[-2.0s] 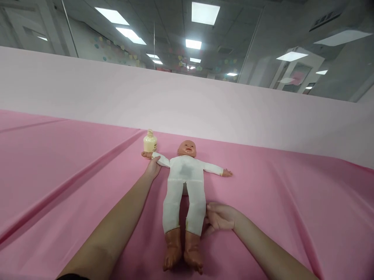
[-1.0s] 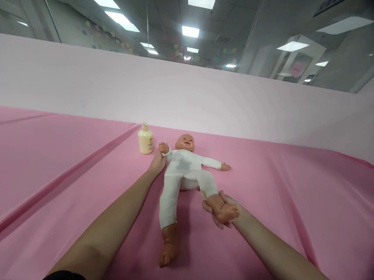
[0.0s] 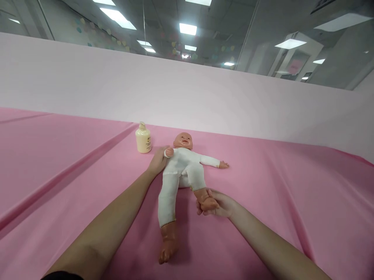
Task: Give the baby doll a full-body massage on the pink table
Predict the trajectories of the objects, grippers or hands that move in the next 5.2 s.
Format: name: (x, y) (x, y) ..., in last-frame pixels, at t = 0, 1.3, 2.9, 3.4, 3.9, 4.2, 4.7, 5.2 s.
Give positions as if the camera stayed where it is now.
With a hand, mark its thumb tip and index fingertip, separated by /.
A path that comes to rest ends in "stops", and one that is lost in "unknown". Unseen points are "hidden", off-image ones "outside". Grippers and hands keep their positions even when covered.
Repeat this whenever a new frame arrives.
right hand: (208, 189)/(198, 199) (220, 207)/(197, 214) (215, 180)/(213, 185) (221, 219)/(202, 221) (217, 184)/(205, 188) (217, 184)/(204, 189) (222, 220)/(205, 220) (230, 200)/(215, 210)

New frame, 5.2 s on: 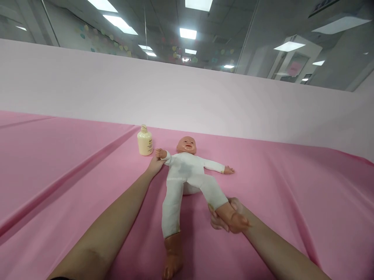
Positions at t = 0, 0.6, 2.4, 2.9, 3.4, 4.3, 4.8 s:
left hand: (167, 160)/(167, 155) (165, 159)/(165, 159) (162, 152)/(160, 147) (170, 160)/(175, 152) (165, 154)/(164, 152) (168, 156)/(170, 153) (176, 163)/(183, 159)
right hand: (232, 204)/(217, 213) (219, 184)/(206, 189) (215, 206)/(197, 204) (212, 182)/(208, 189) (214, 198)/(202, 201) (215, 216)/(195, 210) (209, 190)/(200, 190)

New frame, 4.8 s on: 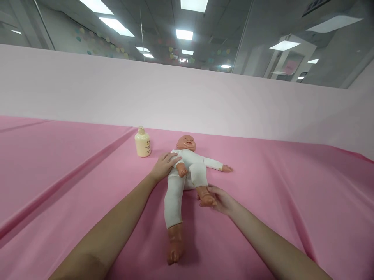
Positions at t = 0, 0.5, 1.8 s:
left hand: (175, 164)/(182, 159) (165, 158)/(168, 150) (153, 157)/(137, 150)
right hand: (207, 188)/(198, 189) (214, 209)/(197, 207) (218, 172)/(211, 176)

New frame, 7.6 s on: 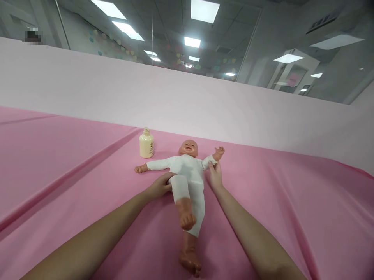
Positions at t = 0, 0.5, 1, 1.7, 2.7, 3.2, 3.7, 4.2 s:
right hand: (211, 162)/(210, 160) (198, 170)/(195, 163) (227, 160)/(228, 157) (222, 161)/(224, 160) (225, 162)/(227, 164) (225, 162)/(225, 163) (222, 161)/(222, 161) (220, 164)/(225, 161)

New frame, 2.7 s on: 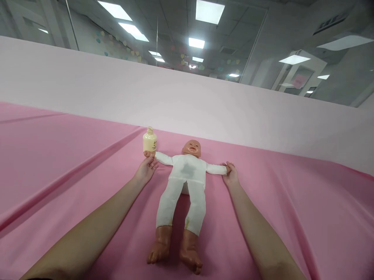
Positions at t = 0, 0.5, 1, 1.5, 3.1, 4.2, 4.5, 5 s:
left hand: (152, 156)/(152, 156) (150, 155)/(153, 158) (150, 152)/(153, 158) (158, 159)/(156, 157) (153, 160)/(151, 155) (174, 194)/(180, 193) (178, 214)/(179, 216) outside/(180, 271)
right hand: (226, 163)/(229, 164) (227, 163)/(227, 164) (224, 162)/(224, 162) (222, 165)/(227, 162) (221, 177)/(224, 171) (222, 176)/(226, 170) (222, 176)/(226, 169) (214, 179)/(223, 172)

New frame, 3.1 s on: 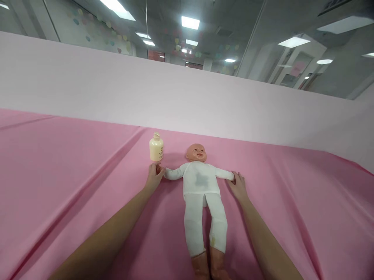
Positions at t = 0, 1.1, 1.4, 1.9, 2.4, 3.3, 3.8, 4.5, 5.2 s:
baby doll in white bodysuit: (202, 191) (208, 197) (208, 197) (206, 194) stops
left hand: (164, 168)/(161, 163) (194, 208)/(199, 206) (204, 231)/(205, 232) outside outside/(207, 274) (215, 278)/(209, 251) (208, 277)/(209, 258) (208, 258)/(206, 257) (205, 250)/(206, 255)
right hand: (230, 180)/(232, 173) (231, 178)/(234, 171) (231, 178)/(234, 171) (224, 183)/(232, 174) (214, 239)/(202, 218) (198, 252)/(193, 219) (199, 250)/(192, 221) stops

